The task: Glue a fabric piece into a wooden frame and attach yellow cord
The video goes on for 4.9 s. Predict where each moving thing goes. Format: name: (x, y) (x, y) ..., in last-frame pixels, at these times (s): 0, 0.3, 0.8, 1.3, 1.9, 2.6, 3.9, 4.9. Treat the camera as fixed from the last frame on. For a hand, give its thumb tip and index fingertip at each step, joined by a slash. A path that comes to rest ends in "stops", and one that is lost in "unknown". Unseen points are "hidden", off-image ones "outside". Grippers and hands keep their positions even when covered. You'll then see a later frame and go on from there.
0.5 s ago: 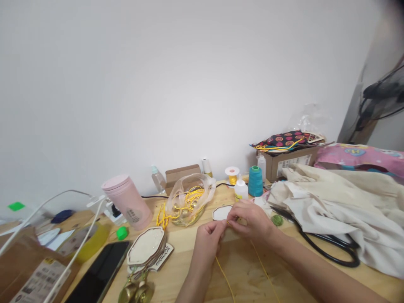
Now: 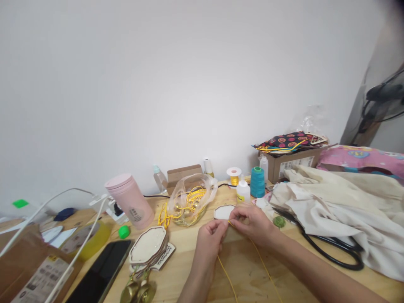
yellow cord: (228, 224) (228, 225) (229, 227) (227, 227) (220, 235) (231, 235) (231, 219) (225, 222)
left hand: (229, 220)/(227, 230) (230, 221)/(230, 224) (230, 222)/(233, 228) (229, 223)/(230, 231) (223, 219)/(223, 226) (234, 226)/(237, 232) (227, 218)/(229, 223) (226, 220)/(228, 226)
right hand: (233, 219)/(231, 224) (233, 220)/(232, 224) (232, 225)/(234, 223) (229, 225)/(233, 231) (228, 214)/(230, 239) (229, 209)/(232, 228) (231, 216)/(230, 219) (227, 222)/(225, 228)

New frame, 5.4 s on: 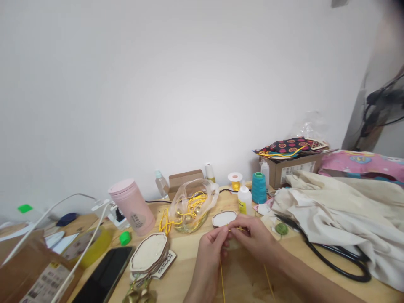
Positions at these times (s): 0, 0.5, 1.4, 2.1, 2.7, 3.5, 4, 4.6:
yellow cord: (229, 230) (227, 230) (227, 227) (228, 232) (228, 234) (228, 232) (228, 235) (225, 237)
left hand: (228, 226)/(234, 234) (227, 225)/(230, 238) (229, 225)/(229, 244) (227, 226)/(225, 242) (229, 228)/(227, 239) (228, 229)/(220, 226) (232, 232)/(226, 230) (233, 233)/(225, 230)

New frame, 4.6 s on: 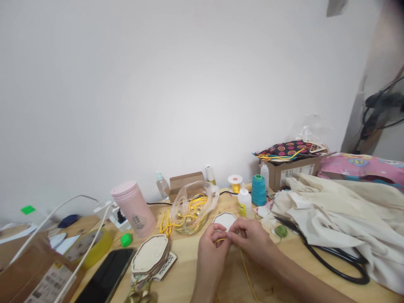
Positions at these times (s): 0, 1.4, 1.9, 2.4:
yellow cord: (225, 239) (238, 240) (230, 235) (231, 239)

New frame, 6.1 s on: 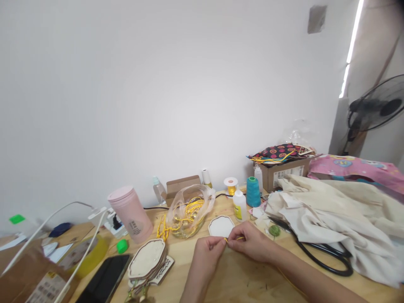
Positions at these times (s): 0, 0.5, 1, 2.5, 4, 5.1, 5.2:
yellow cord: (227, 240) (226, 239) (230, 234) (230, 249) (238, 243) (225, 241) (225, 240)
right hand: (231, 241)/(228, 247) (228, 243)/(226, 248) (230, 230)/(224, 234) (228, 235)/(226, 242) (240, 228)/(244, 235) (230, 228)/(231, 239) (230, 227)/(231, 238)

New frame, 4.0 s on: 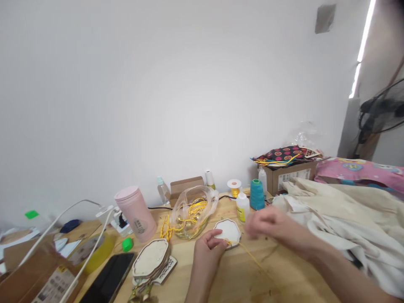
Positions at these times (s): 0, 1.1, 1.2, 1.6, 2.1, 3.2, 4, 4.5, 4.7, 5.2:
yellow cord: (241, 246) (228, 243) (228, 242) (228, 237) (228, 235) (227, 238) (229, 239) (228, 240) (227, 239) (230, 241)
left hand: (230, 240)/(222, 231) (227, 236)/(224, 250) (227, 235)/(225, 252) (231, 238)/(232, 244) (231, 240)/(232, 244) (231, 238)/(233, 240) (232, 240)/(235, 248) (230, 239)/(233, 244) stops
right hand: (243, 231)/(247, 238) (233, 230)/(235, 241) (233, 229)/(235, 240) (232, 226)/(233, 235) (234, 222)/(234, 230) (229, 234)/(232, 245) (232, 233)/(236, 247) (231, 233)/(233, 245) stops

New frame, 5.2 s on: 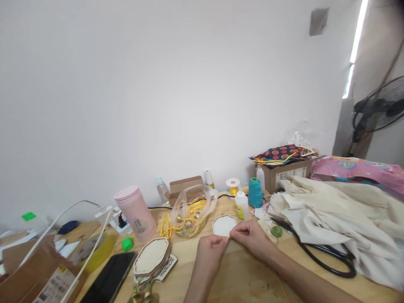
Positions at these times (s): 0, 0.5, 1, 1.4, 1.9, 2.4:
right hand: (232, 232)/(230, 242) (232, 232)/(230, 242) (231, 230)/(230, 239) (232, 229)/(230, 239) (230, 226)/(227, 233) (230, 224)/(227, 231)

